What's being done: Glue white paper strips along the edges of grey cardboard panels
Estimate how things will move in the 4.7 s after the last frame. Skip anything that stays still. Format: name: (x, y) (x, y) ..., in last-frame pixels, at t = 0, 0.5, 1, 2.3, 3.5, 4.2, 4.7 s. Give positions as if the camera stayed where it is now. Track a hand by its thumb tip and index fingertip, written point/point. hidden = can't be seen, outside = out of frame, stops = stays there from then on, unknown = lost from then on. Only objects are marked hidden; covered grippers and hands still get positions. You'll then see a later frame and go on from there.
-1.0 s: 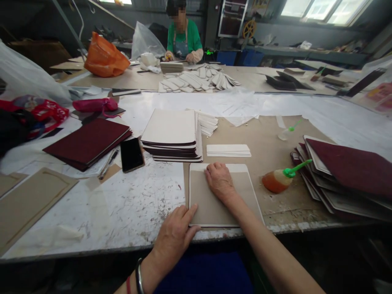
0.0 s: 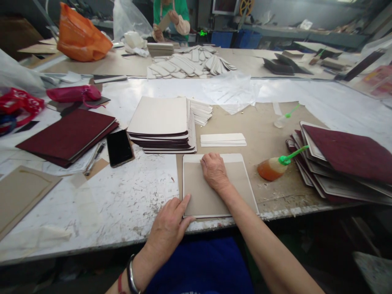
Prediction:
glue bottle with green nozzle: (272, 168) (272, 168) (272, 168) (246, 240) (232, 248) (248, 252) (229, 250)
left hand: (189, 216)/(190, 196) (190, 216)/(191, 198) (210, 187)/(206, 170) (241, 272)/(233, 226) (177, 224)/(184, 216) stops
right hand: (202, 161)/(203, 163) (200, 180)/(205, 165) (218, 189)/(222, 170) (245, 246)/(246, 215) (227, 257)/(228, 231) (246, 259)/(247, 236) (235, 261)/(233, 236)

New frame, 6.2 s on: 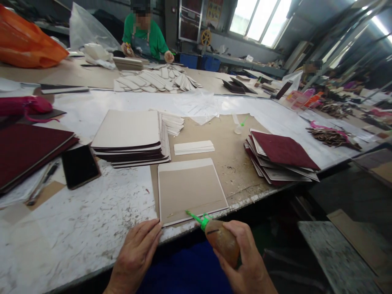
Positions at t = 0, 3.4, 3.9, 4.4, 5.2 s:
glue bottle with green nozzle: (222, 241) (236, 162) stops
white paper strip: hidden (195, 138) (191, 129) (219, 163) (197, 243)
left hand: (156, 235)/(163, 224) (189, 142)/(186, 141) (190, 130)/(187, 132) (209, 164)/(201, 176) (169, 250)/(166, 269)

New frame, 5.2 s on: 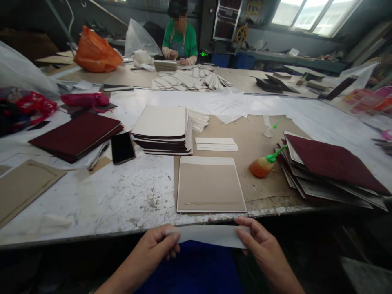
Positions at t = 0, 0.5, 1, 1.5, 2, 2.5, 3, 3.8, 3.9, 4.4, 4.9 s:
white paper strip: (209, 236) (207, 202) (207, 201) (205, 201) (206, 201) stops
left hand: (183, 233)/(178, 250) (179, 199)/(177, 207) (180, 202)/(177, 208) (174, 210)/(177, 199) (174, 218)/(184, 205) (175, 219)/(186, 205) stops
right hand: (238, 226)/(234, 224) (233, 197)/(234, 202) (230, 196)/(234, 203) (230, 196)/(235, 204) (232, 196)/(235, 204) (233, 197)/(236, 203) (233, 197)/(237, 202) (234, 198)/(237, 202) (239, 197)/(240, 200) (246, 200)/(242, 202) (240, 201)/(243, 202)

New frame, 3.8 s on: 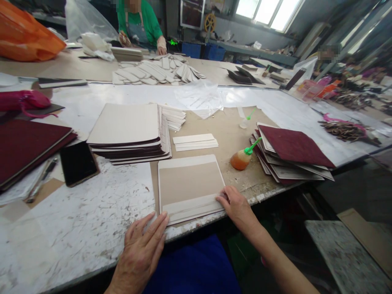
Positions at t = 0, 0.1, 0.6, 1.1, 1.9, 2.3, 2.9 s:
left hand: (159, 235)/(170, 219) (159, 235)/(170, 219) (161, 236)/(169, 221) (160, 235)/(171, 219) (160, 235)/(170, 219) (157, 235)/(170, 218) (151, 224)/(151, 208)
right hand: (220, 196)/(223, 200) (224, 195)/(225, 198) (231, 196)/(227, 199) (225, 198)/(228, 199) (225, 198)/(228, 199) (225, 198)/(228, 198) (232, 195)/(229, 197)

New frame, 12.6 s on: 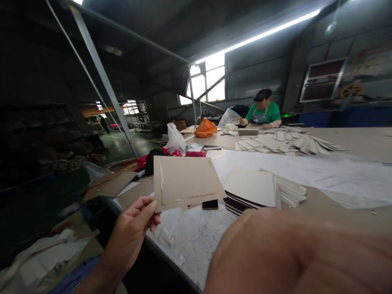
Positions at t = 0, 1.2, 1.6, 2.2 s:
grey cardboard panel: (186, 181) (216, 188) (223, 186) (267, 226)
left hand: (161, 201)/(158, 202) (184, 240)/(192, 229) (195, 232)/(203, 221) (208, 213)/(214, 210)

